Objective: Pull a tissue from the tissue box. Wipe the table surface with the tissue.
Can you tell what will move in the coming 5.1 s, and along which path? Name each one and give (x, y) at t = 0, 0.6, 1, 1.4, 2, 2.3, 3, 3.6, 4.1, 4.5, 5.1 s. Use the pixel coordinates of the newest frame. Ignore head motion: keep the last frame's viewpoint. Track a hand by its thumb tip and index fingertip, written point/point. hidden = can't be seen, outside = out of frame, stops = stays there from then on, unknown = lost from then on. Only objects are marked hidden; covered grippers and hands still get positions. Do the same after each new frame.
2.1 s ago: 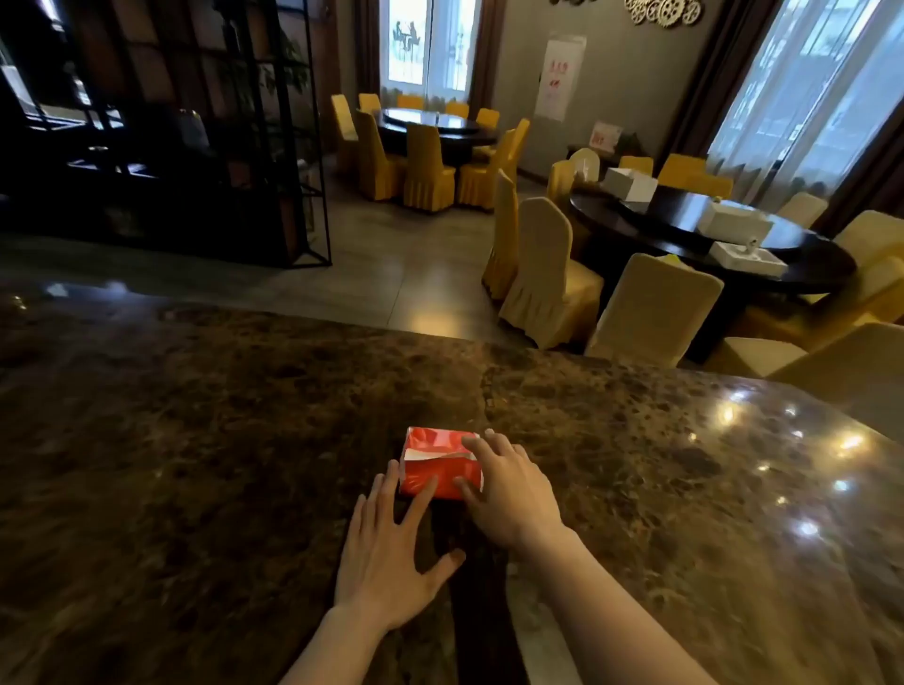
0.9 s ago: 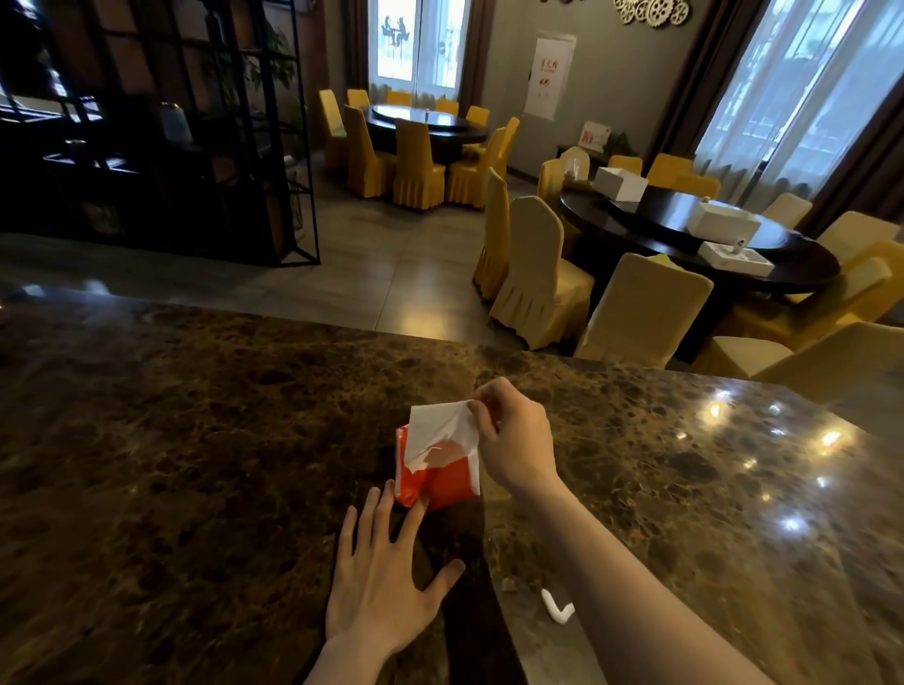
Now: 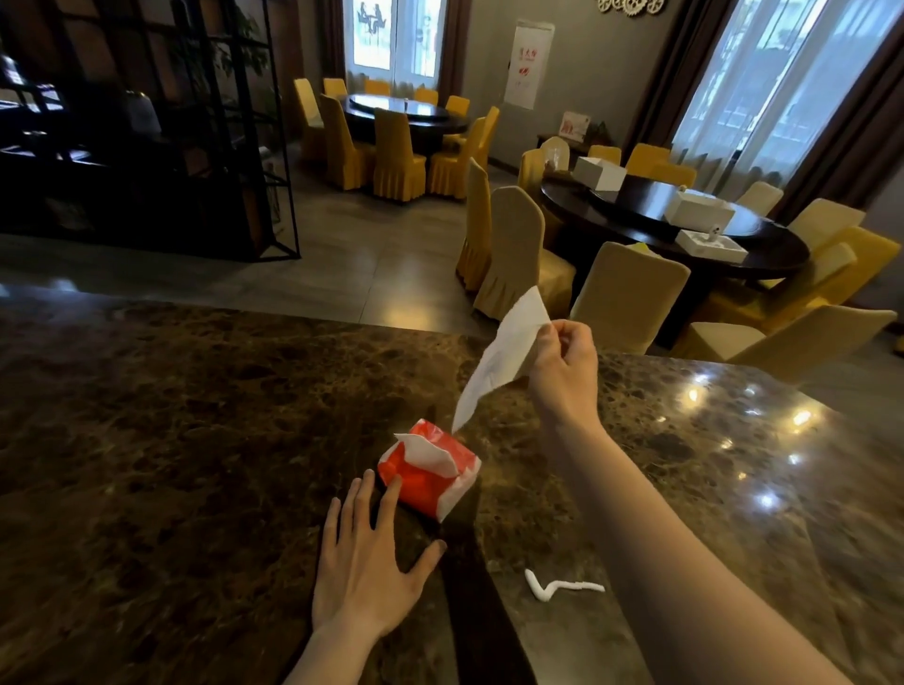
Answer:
white paper tissue: (503, 353) (671, 497) (570, 596) (642, 590) (641, 588) (647, 586) (637, 582) (583, 579) (619, 578) (618, 568) (677, 588)
red tissue pack: (429, 472) (404, 481) stops
left hand: (442, 539)/(390, 468) (408, 533)/(367, 498) (477, 602)/(455, 528) (474, 604)/(446, 524) (475, 606)/(447, 525) stops
right hand: (555, 324)/(545, 324) (684, 481)/(679, 487) (537, 592)/(532, 553) (591, 601)/(591, 550) (591, 596)/(595, 544) (594, 601)/(596, 548) (583, 593)/(584, 543) (545, 620)/(534, 555) (575, 604)/(567, 545) (631, 606)/(617, 576) (712, 611)/(694, 579)

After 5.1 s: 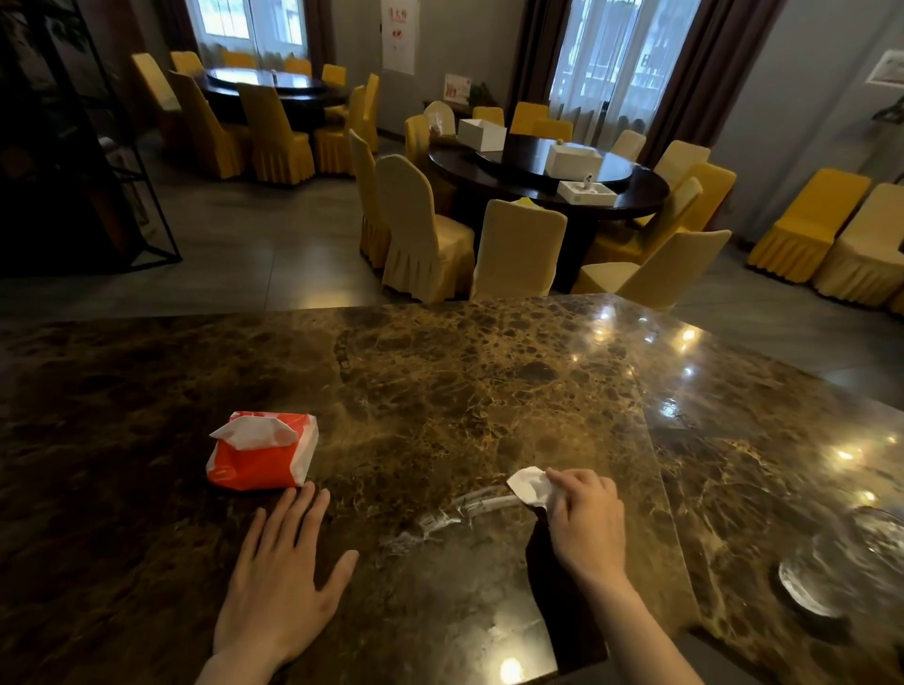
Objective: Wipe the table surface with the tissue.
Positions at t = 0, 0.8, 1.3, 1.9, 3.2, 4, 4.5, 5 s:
white paper tissue: (530, 486) (418, 530) (418, 517) (456, 500) (482, 482) (374, 552) (426, 499) (442, 493)
right hand: (559, 496)/(546, 475) (422, 548)/(419, 542) (408, 551)/(405, 535) (461, 521)/(448, 517) (492, 503)/(475, 502) (374, 580)/(358, 575) (428, 527)/(414, 521) (444, 514)/(432, 509)

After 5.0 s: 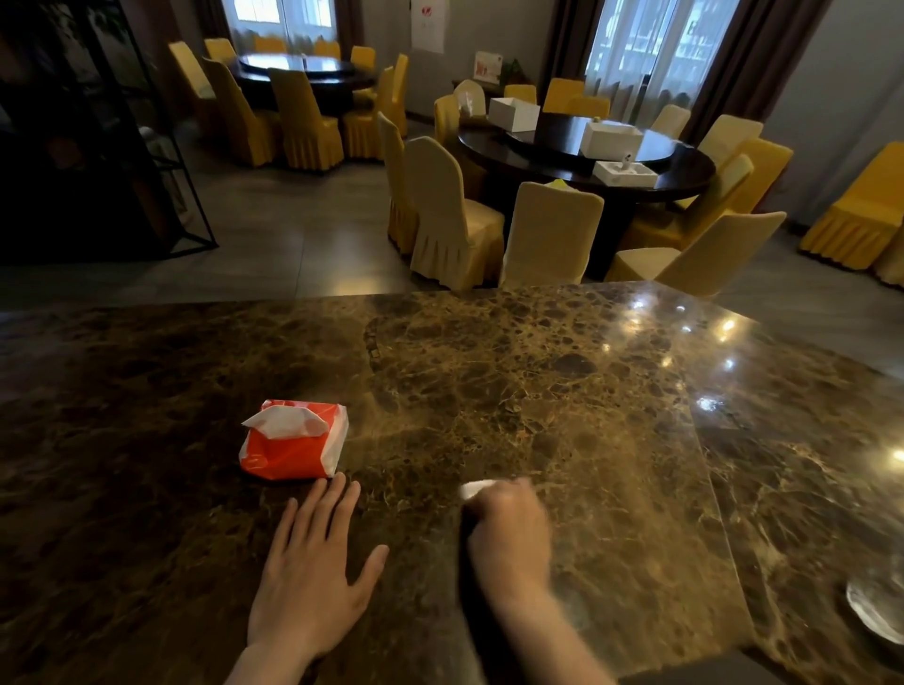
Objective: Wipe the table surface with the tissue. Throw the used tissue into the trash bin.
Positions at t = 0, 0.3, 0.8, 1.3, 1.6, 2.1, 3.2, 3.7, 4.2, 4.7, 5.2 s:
white paper tissue: (475, 489) (509, 496) (492, 511) (406, 532) (530, 471) (531, 489) (478, 501) (480, 554) (337, 677) outside outside
left hand: (382, 542)/(352, 474) (381, 545)/(352, 476) (381, 544)/(352, 475) (381, 545)/(353, 475) (383, 541)/(353, 473) (381, 541)/(353, 476) (380, 542)/(352, 476) (377, 537)/(357, 480) (295, 612)/(257, 524) (230, 669)/(189, 578) (232, 665)/(189, 577)
right hand: (476, 511)/(463, 505) (517, 519)/(510, 522) (504, 533)/(498, 539) (414, 559)/(396, 549) (545, 479)/(532, 476) (538, 496)/(529, 496) (484, 513)/(472, 512) (486, 547)/(467, 523) (352, 643)/(331, 635) outside outside

